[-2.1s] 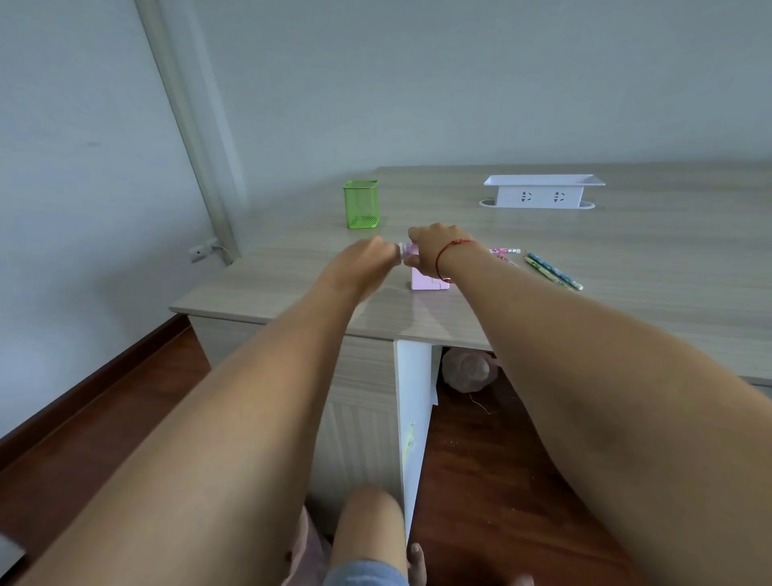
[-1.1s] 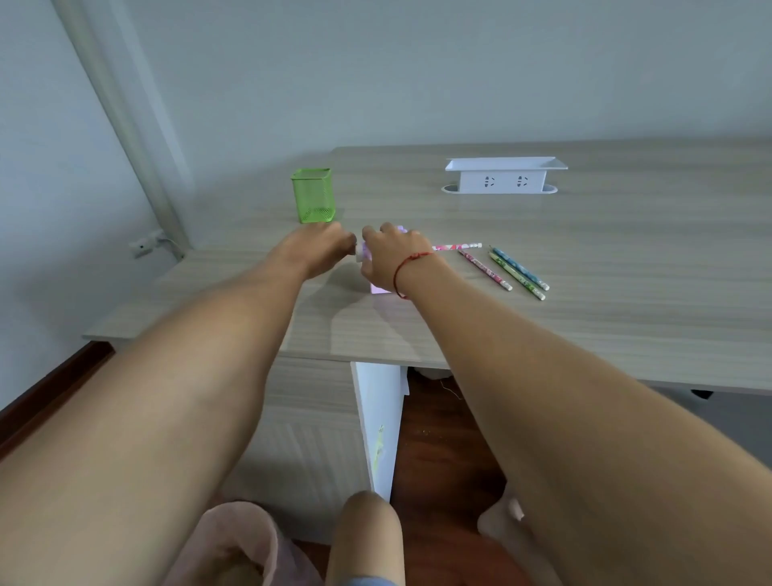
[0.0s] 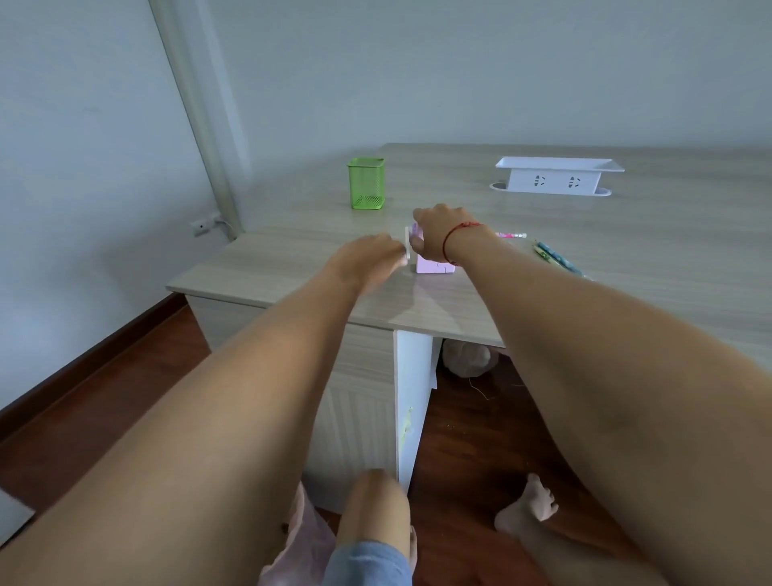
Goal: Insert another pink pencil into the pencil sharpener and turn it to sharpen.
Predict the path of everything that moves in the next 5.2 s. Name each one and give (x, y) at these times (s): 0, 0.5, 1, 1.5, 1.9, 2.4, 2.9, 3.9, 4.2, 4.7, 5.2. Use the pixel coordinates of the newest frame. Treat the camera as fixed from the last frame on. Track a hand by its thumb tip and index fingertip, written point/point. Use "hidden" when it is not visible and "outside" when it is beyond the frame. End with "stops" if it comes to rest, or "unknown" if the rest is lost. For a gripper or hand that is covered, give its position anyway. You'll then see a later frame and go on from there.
left hand: (390, 256)/(390, 261) (397, 250)/(392, 250) (395, 206)/(393, 211) (404, 208)/(389, 220) (400, 243)/(392, 244) (394, 263)/(388, 268) (391, 222)/(390, 228) (398, 216)/(389, 223) (398, 238)/(392, 241) (394, 260)/(389, 264) (391, 233)/(391, 235)

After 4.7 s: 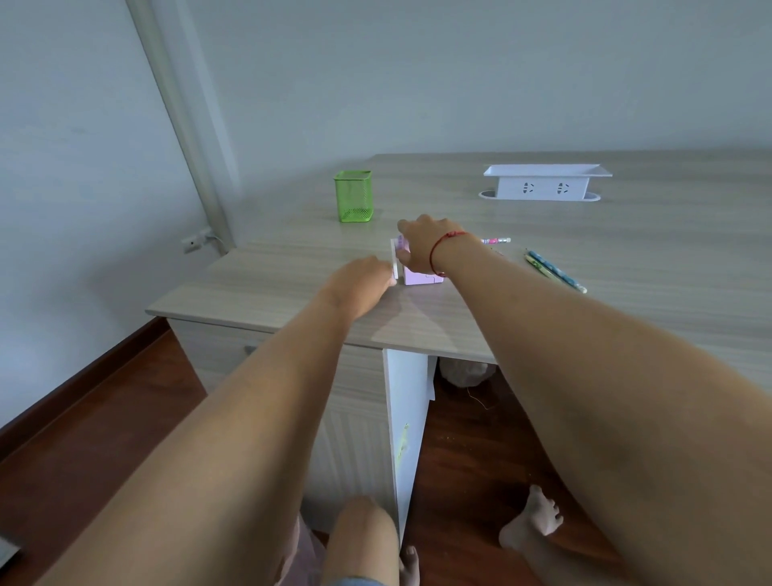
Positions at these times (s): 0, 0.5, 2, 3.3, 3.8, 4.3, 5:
left hand: (382, 276)/(378, 279) (379, 247)/(379, 249) (376, 244)/(378, 248) (381, 265)/(376, 272) (386, 249)/(384, 251) (389, 209)/(378, 212) (377, 233)/(374, 241)

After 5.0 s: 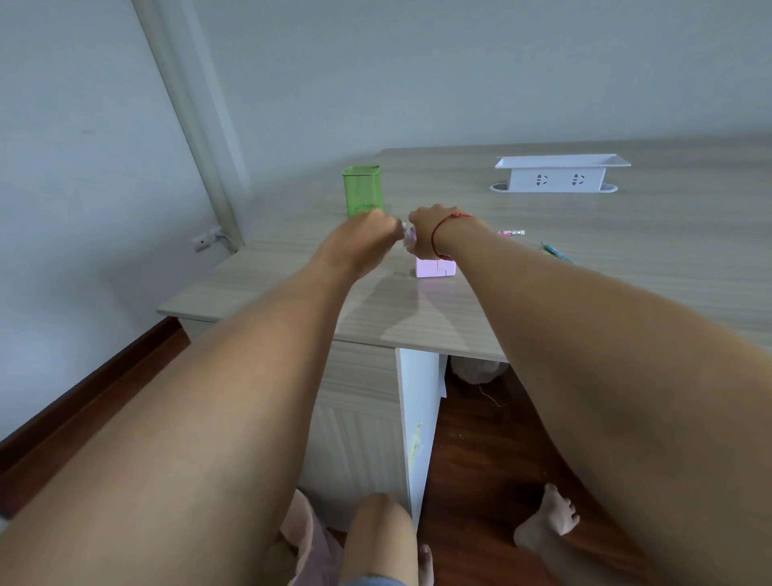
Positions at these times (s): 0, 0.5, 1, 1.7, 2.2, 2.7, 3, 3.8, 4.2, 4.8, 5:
lilac hand-crank pencil sharpener: (434, 257) (434, 256) (434, 255) (434, 254) (434, 255) (430, 253) (431, 244) (435, 244) stops
pink patterned pencil: (510, 233) (510, 233) (510, 233) (510, 233) (510, 233) (510, 233) (469, 232) (522, 231) (513, 255) hidden hidden
left hand: (387, 228)/(384, 237) (396, 267)/(387, 273) (398, 261)/(389, 263) (394, 204)/(389, 208) (393, 249)/(394, 247) (391, 257)/(386, 260) (396, 257)/(391, 258) (431, 211)/(427, 235) (434, 212)/(431, 238) (435, 212)/(427, 232) (434, 215)/(428, 233)
right hand: (415, 237)/(422, 230) (413, 237)/(423, 230) (412, 237)/(420, 227) (417, 234)/(418, 220) (413, 236)/(424, 231) (408, 242)/(420, 218) (477, 244)/(471, 237) (532, 228)/(530, 230) (516, 249)/(525, 239) (442, 272)/(457, 245) (437, 271)/(449, 265)

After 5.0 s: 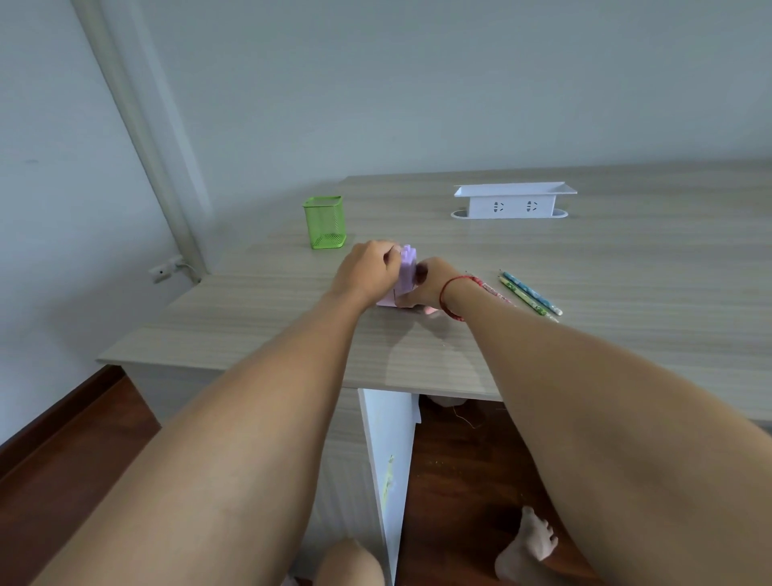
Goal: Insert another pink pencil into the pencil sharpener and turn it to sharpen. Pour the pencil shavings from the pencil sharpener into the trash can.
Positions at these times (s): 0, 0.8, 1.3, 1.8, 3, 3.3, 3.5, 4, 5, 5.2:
translucent pink shavings drawer: (408, 298) (444, 276) (413, 220) (176, 284) (171, 580) (183, 583) (187, 582) (188, 575) (174, 566) (172, 565)
left hand: (393, 248)/(388, 267) (389, 247)/(387, 266) (390, 216)/(375, 234) (156, 290)/(117, 315) (163, 582)/outside (172, 582)/outside (172, 575)/outside (170, 559)/outside (151, 550)/(166, 577) (153, 547)/(169, 576)
right hand: (399, 304)/(410, 297) (446, 294)/(461, 267) (394, 231)/(418, 213) (178, 295)/(210, 273) outside (178, 572)/(194, 574) (180, 564)/(210, 559) (179, 548)/(220, 542) (164, 536)/(204, 542) (168, 535)/(217, 534)

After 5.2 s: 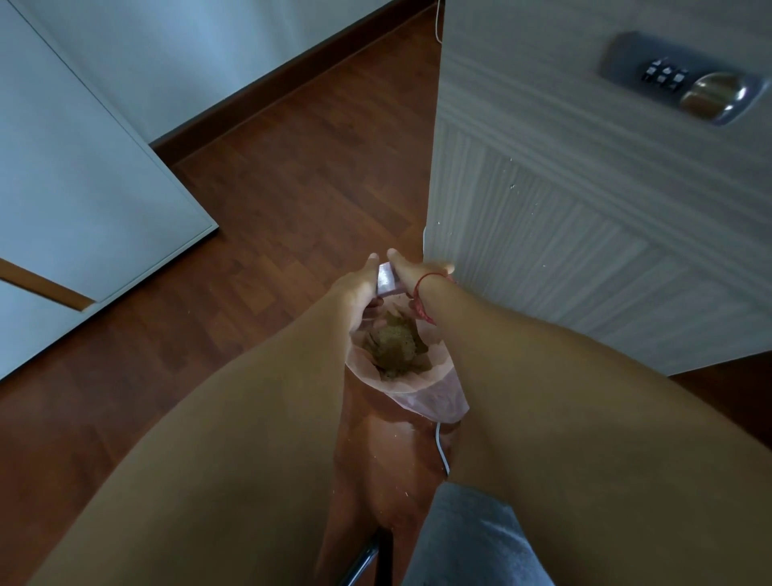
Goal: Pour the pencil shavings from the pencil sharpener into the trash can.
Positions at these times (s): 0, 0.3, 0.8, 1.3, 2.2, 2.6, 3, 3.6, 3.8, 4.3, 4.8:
translucent pink shavings drawer: (386, 278) (386, 276) (382, 275) (378, 272) (381, 275) (361, 261) outside hidden hidden hidden hidden
left hand: (375, 252)/(380, 285) (375, 251)/(380, 283) (373, 256)/(381, 287) (369, 250)/(375, 281) (362, 257)/(375, 289) (347, 260)/(351, 260) outside unknown
right hand: (392, 248)/(428, 273) (391, 245)/(425, 270) (382, 245)/(405, 274) (378, 243)/(399, 273) (382, 251)/(388, 280) (367, 255)/(371, 258) (329, 4)/outside unknown

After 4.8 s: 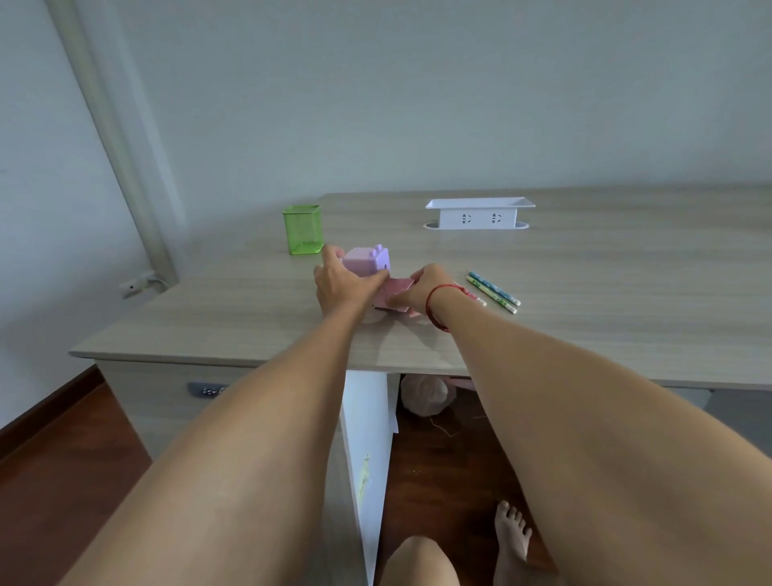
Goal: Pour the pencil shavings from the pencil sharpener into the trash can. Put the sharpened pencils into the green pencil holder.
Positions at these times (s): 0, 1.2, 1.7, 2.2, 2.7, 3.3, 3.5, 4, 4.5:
lilac hand-crank pencil sharpener: (367, 268) (266, 288) stops
pink patterned pencil: hidden (449, 299) (452, 301) (454, 303) (376, 265) (277, 159) (280, 157) (283, 201) (287, 219)
pink patterned pencil: (475, 297) (475, 297) (468, 294) (460, 292) (426, 241) (315, 169) (308, 164) (309, 202) (303, 223)
left hand: (384, 269)/(345, 257) (257, 266)/(238, 284) (354, 246)/(342, 265) (443, 278)/(408, 274) (367, 232)/(361, 225) (269, 134)/(270, 144) (270, 135)/(269, 136) (282, 189)/(283, 196) (281, 201)/(268, 210)
right hand: (384, 294)/(401, 299) (264, 315)/(279, 302) (402, 274)/(417, 257) (455, 284)/(463, 277) (429, 239)/(431, 241) (307, 151)/(314, 147) (307, 154)/(311, 147) (304, 190)/(306, 190) (305, 202)/(315, 203)

